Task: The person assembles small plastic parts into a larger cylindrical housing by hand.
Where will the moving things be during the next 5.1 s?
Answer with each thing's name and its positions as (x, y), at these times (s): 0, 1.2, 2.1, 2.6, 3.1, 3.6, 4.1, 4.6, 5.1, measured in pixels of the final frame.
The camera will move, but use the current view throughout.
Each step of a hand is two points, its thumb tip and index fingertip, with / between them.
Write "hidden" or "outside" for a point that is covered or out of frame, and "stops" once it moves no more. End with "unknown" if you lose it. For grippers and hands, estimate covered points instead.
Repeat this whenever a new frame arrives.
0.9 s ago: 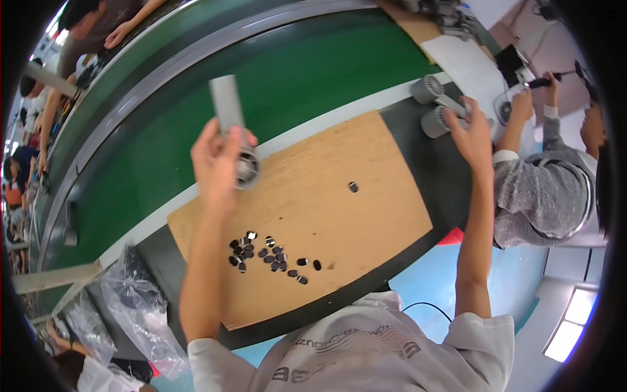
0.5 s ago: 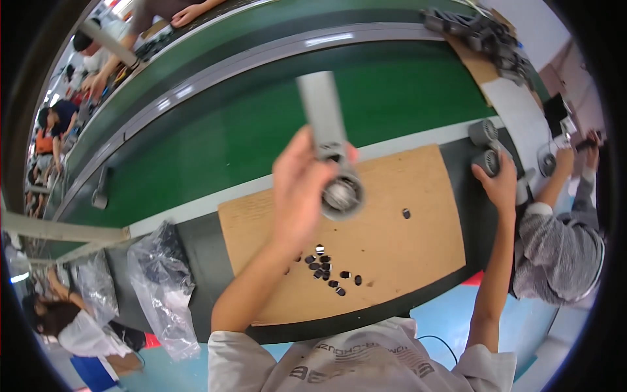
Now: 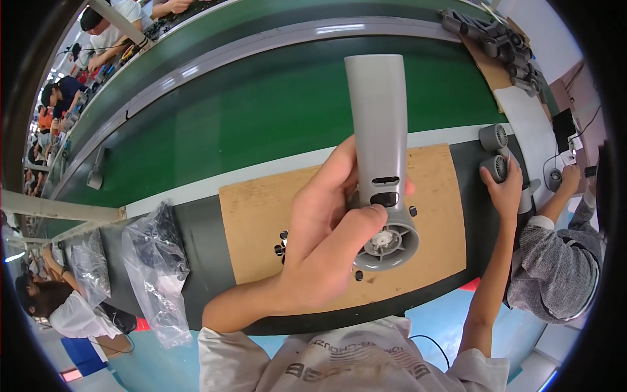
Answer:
gray handheld fan housing: (382, 171) (274, 95) (151, 143) stops
gray handheld fan housing: (498, 169) (481, 189) (378, 199) (342, 202) (363, 205) (375, 201) (376, 201) (378, 200) (384, 209)
small black oval cap: hidden hidden (338, 224) (363, 217) (389, 209) (382, 213) (379, 214) (377, 223) (376, 231)
small white pointed tool: hidden (494, 181) (392, 272) (399, 220) (418, 213) (426, 211) (423, 216) (407, 239) (402, 225)
left hand: (371, 218)/(389, 148) (269, 76)/(257, 80) (334, 230)/(329, 226) (350, 201)/(357, 202) (368, 217)/(371, 207) (370, 212)/(362, 175) (370, 214)/(364, 174) (375, 218)/(365, 174) (379, 240)/(372, 186)
right hand: (486, 170)/(505, 156) (469, 196)/(486, 175) (397, 253)/(388, 196) (371, 238)/(373, 203) (390, 217)/(388, 202) (389, 215)/(390, 205) (385, 216)/(386, 209) (404, 228)/(386, 215) (404, 227)/(399, 225)

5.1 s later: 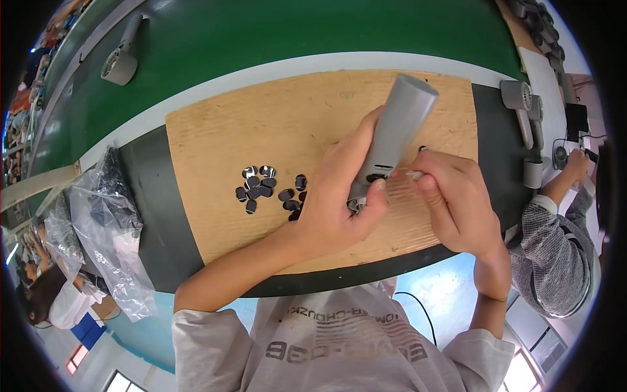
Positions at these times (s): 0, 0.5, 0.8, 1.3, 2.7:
gray handheld fan housing: (390, 147) (397, 153) (413, 160) (429, 155) outside
small black oval cap: (375, 177) (382, 182) (389, 191) hidden hidden
small white pointed tool: (413, 174) (395, 182) hidden hidden hidden
left hand: (377, 189)/(376, 112) (381, 192)/(383, 117) (384, 195)/(393, 125) (390, 191)/(395, 131) outside
right hand: (418, 179)/(408, 173) (401, 180)/(409, 192) (397, 199)/(411, 191) (422, 201)/(430, 194) (519, 116)/(534, 101)

